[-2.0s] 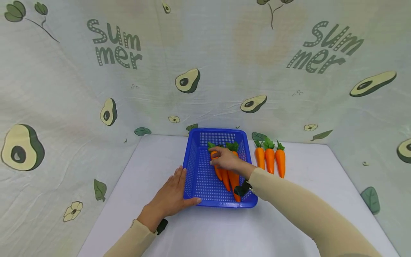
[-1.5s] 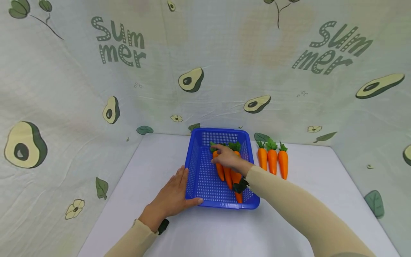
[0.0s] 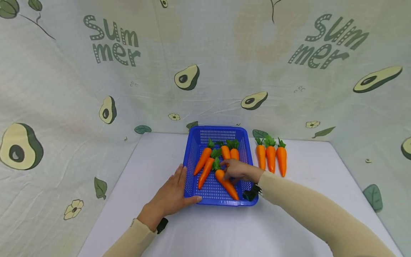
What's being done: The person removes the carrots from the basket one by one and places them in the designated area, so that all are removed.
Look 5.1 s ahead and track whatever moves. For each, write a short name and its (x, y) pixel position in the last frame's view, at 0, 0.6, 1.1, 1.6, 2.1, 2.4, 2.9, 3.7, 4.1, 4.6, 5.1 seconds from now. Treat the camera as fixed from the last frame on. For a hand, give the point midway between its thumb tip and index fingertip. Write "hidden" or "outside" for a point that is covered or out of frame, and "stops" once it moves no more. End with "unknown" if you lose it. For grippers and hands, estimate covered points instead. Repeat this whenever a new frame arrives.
orange toy carrot: (226, 183) (215, 194) (212, 188) (213, 176) (218, 168) (223, 162) (233, 155) (253, 148) (267, 148) (286, 150) (296, 151)
right hand: (222, 175) (210, 192) (206, 187) (209, 171) (216, 160) (223, 154) (235, 147) (257, 139) (272, 137) (291, 140) (302, 143)

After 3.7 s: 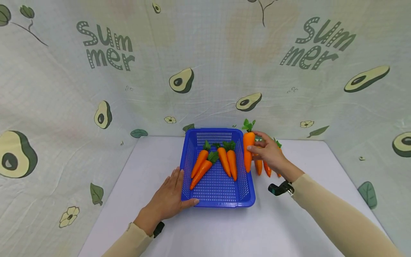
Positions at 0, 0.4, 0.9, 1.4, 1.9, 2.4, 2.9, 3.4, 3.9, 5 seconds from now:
orange toy carrot: (248, 148) (262, 148) (281, 150) (292, 151) (294, 156) (291, 158) stops
right hand: (252, 139) (267, 137) (286, 140) (296, 143) (300, 150) (296, 153) (296, 156) (297, 157) (299, 157) (295, 152)

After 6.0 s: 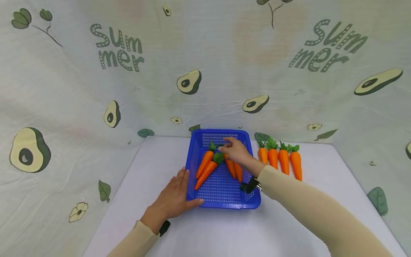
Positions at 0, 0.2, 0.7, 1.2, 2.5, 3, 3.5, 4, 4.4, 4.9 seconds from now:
orange toy carrot: (207, 173) (207, 173) (206, 173) (202, 177) (204, 164) (216, 158) (227, 155) (238, 154) (249, 153) (263, 153)
right hand: (222, 145) (216, 155) (213, 166) (206, 168) (206, 155) (218, 147) (231, 145) (243, 144) (253, 142) (268, 142)

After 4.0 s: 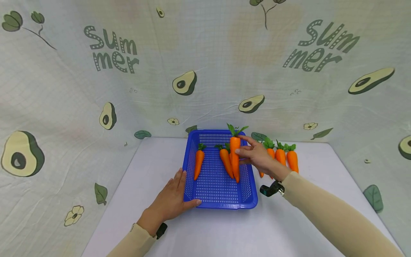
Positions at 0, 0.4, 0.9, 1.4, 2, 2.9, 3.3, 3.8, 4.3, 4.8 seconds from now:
orange toy carrot: (235, 154) (246, 153) (261, 153) (275, 153) (294, 154) (307, 163) stops
right hand: (239, 144) (250, 142) (264, 142) (278, 142) (297, 145) (311, 155) stops

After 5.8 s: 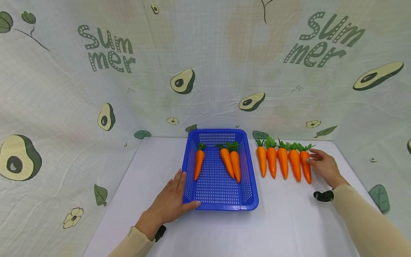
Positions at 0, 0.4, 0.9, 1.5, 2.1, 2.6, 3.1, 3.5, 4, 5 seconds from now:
right hand: (314, 156) (312, 155) (304, 152) (284, 150) (261, 146) (232, 145) (208, 145) (205, 147) (203, 154) (199, 161)

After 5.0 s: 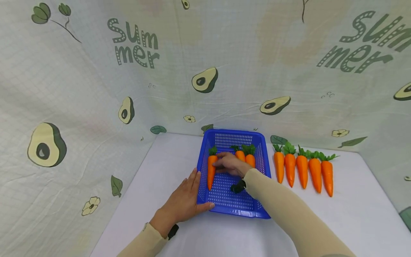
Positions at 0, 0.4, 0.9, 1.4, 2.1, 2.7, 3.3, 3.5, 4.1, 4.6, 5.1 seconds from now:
orange toy carrot: (211, 171) (211, 169) (210, 166) (214, 163) (223, 157) (234, 158) (272, 159) (285, 165) (290, 191) (290, 198) (289, 199)
right hand: (215, 161) (214, 163) (212, 157) (217, 154) (227, 148) (238, 148) (280, 149) (293, 155) (297, 181) (296, 188) (294, 191)

